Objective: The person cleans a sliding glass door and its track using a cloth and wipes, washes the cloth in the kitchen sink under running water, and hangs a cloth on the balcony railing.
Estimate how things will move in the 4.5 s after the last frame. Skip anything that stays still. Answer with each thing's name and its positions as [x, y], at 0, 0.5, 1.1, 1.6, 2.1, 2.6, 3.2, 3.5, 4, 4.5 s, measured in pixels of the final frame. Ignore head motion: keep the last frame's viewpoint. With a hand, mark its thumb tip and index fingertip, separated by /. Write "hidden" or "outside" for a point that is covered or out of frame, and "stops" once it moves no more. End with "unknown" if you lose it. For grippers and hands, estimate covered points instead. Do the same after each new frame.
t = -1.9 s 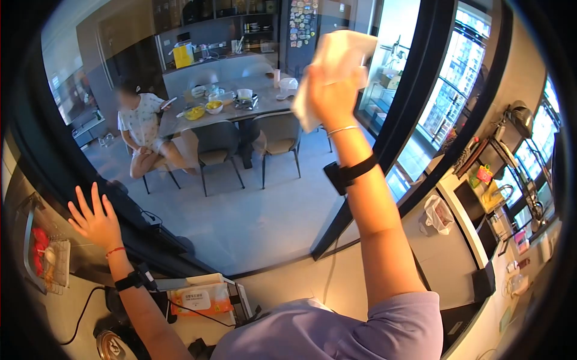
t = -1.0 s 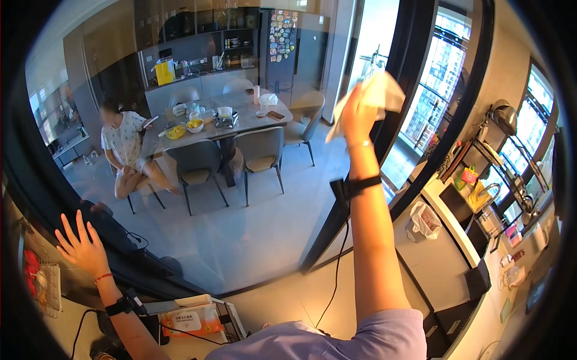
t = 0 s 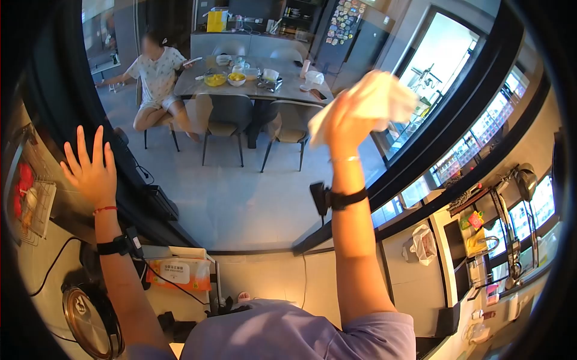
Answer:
white cleaning wipe: [371, 102] [295, 107] [318, 67] [253, 32] [204, 7] [109, 74] [181, 162] [221, 118] [290, 147] [360, 166]
left hand: [101, 142]/[98, 125] [104, 143]/[100, 125] [105, 144]/[101, 127] [104, 145]/[100, 128] [100, 148]/[94, 136] [95, 153]/[94, 137] [95, 153]/[95, 135] stops
right hand: [346, 95]/[360, 88] [274, 110]/[291, 88] [268, 82]/[280, 67] [210, 63]/[228, 51] [170, 48]/[173, 21] [119, 114]/[104, 91] [188, 171]/[178, 152] [204, 131]/[209, 111] [275, 144]/[285, 126] [342, 152]/[356, 147]

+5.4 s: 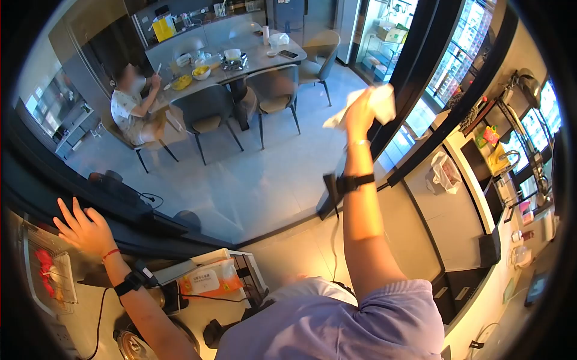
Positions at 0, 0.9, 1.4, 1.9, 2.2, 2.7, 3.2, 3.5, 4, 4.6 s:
white cleaning wipe: [371, 104] [313, 115] [207, 130] [171, 175] [195, 157] [133, 174] [151, 201] [251, 173] [381, 152] [294, 216]
left hand: [80, 210]/[71, 197] [81, 207]/[73, 197] [81, 212]/[74, 198] [83, 212]/[75, 197] [81, 213]/[74, 203] [79, 210]/[74, 204] [82, 211]/[75, 199] [83, 213]/[75, 198] [93, 219]/[91, 213] [277, 227]/[284, 214]
right hand: [363, 88]/[355, 96] [289, 111]/[293, 108] [190, 162]/[199, 150] [171, 186]/[160, 177] [188, 177]/[175, 163] [143, 197]/[126, 191] [166, 213]/[154, 207] [250, 178]/[245, 173] [379, 148]/[371, 142] [310, 206]/[296, 207]

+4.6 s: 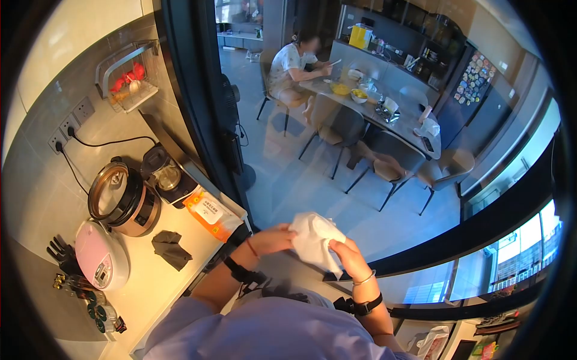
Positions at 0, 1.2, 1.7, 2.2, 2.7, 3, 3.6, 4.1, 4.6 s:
white cleaning wipe: [315, 240] [298, 159] [250, 169] [265, 194] [290, 199] [268, 157] [258, 181] [333, 235] [376, 255]
left hand: [297, 234]/[311, 233] [321, 167]/[299, 152] [262, 165]/[253, 161] [276, 180]/[269, 178] [295, 192]/[285, 189] [288, 166]/[271, 157] [276, 176]/[264, 169] [336, 239]/[334, 230] [376, 256]/[382, 251]
right hand: [331, 245]/[323, 236] [453, 271]/[454, 269] [459, 244]/[462, 244] [450, 234]/[451, 241] [456, 244]/[458, 241] [451, 250]/[454, 246] [444, 254]/[447, 249] [441, 254]/[444, 247] [436, 254]/[440, 251]

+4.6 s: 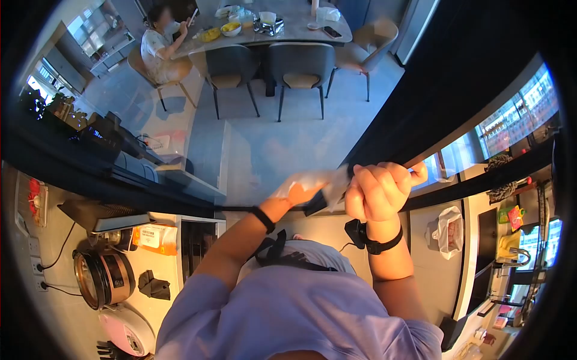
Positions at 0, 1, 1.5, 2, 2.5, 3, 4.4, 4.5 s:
white cleaning wipe: [316, 184] [308, 173] [68, 95] [271, 171] [197, 183] [233, 186] [152, 186] [154, 190]
left hand: [316, 186]/[321, 176] [299, 177]/[313, 168] [115, 78]/[76, 66] [257, 176]/[273, 171] [221, 180]/[206, 170] [246, 184]/[233, 177] [156, 182]/[144, 182] [157, 186]/[146, 186]
right hand: [357, 181]/[359, 176] [350, 210]/[352, 207] [318, 318]/[323, 317] [312, 325]/[315, 324] [310, 304]/[315, 300] [309, 256]/[314, 249] [329, 256]/[332, 250] [329, 257]/[332, 251]

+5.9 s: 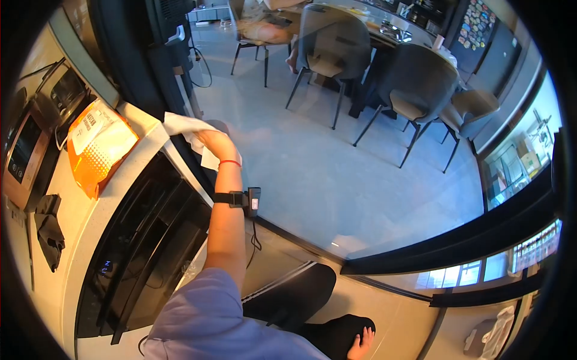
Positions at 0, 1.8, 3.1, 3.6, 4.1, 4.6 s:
white cleaning wipe: [195, 135] [348, 192] [321, 214] [330, 238] [218, 196] [311, 252]
left hand: [201, 126]/[200, 121] [352, 188]/[368, 185] [333, 213]/[328, 202] [322, 240]/[327, 235] [227, 190]/[227, 187] [333, 238]/[338, 236]
right hand: [359, 337]/[366, 329] [353, 344]/[361, 336] [352, 345]/[359, 337] [353, 351]/[361, 342] [358, 352]/[367, 345] [352, 351]/[362, 343]

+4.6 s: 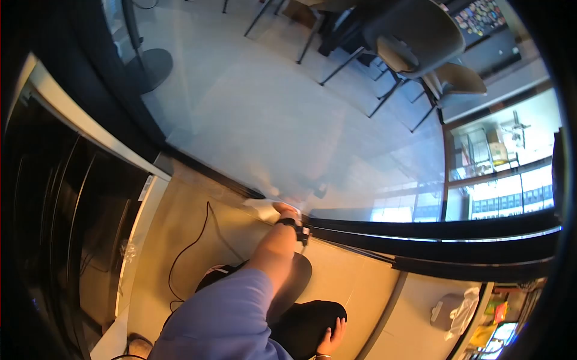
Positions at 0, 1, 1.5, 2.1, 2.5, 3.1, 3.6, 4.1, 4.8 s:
white cleaning wipe: [269, 210] [296, 215] [150, 109] [323, 217] [158, 114] [283, 206] [365, 116] [282, 178] [406, 211]
left hand: [295, 194]/[300, 190] [320, 199]/[312, 195] [177, 112]/[173, 111] [347, 200]/[342, 194] [171, 91]/[174, 83] [276, 199]/[273, 197] [371, 150]/[386, 133] [279, 182]/[281, 173] [387, 227]/[401, 221]
right hand: [330, 330]/[339, 320] [326, 316]/[334, 306] [326, 315]/[335, 306] [321, 312]/[331, 302] [324, 308]/[333, 299] [321, 313]/[328, 303] [322, 313]/[332, 304] [323, 318]/[332, 310] unknown

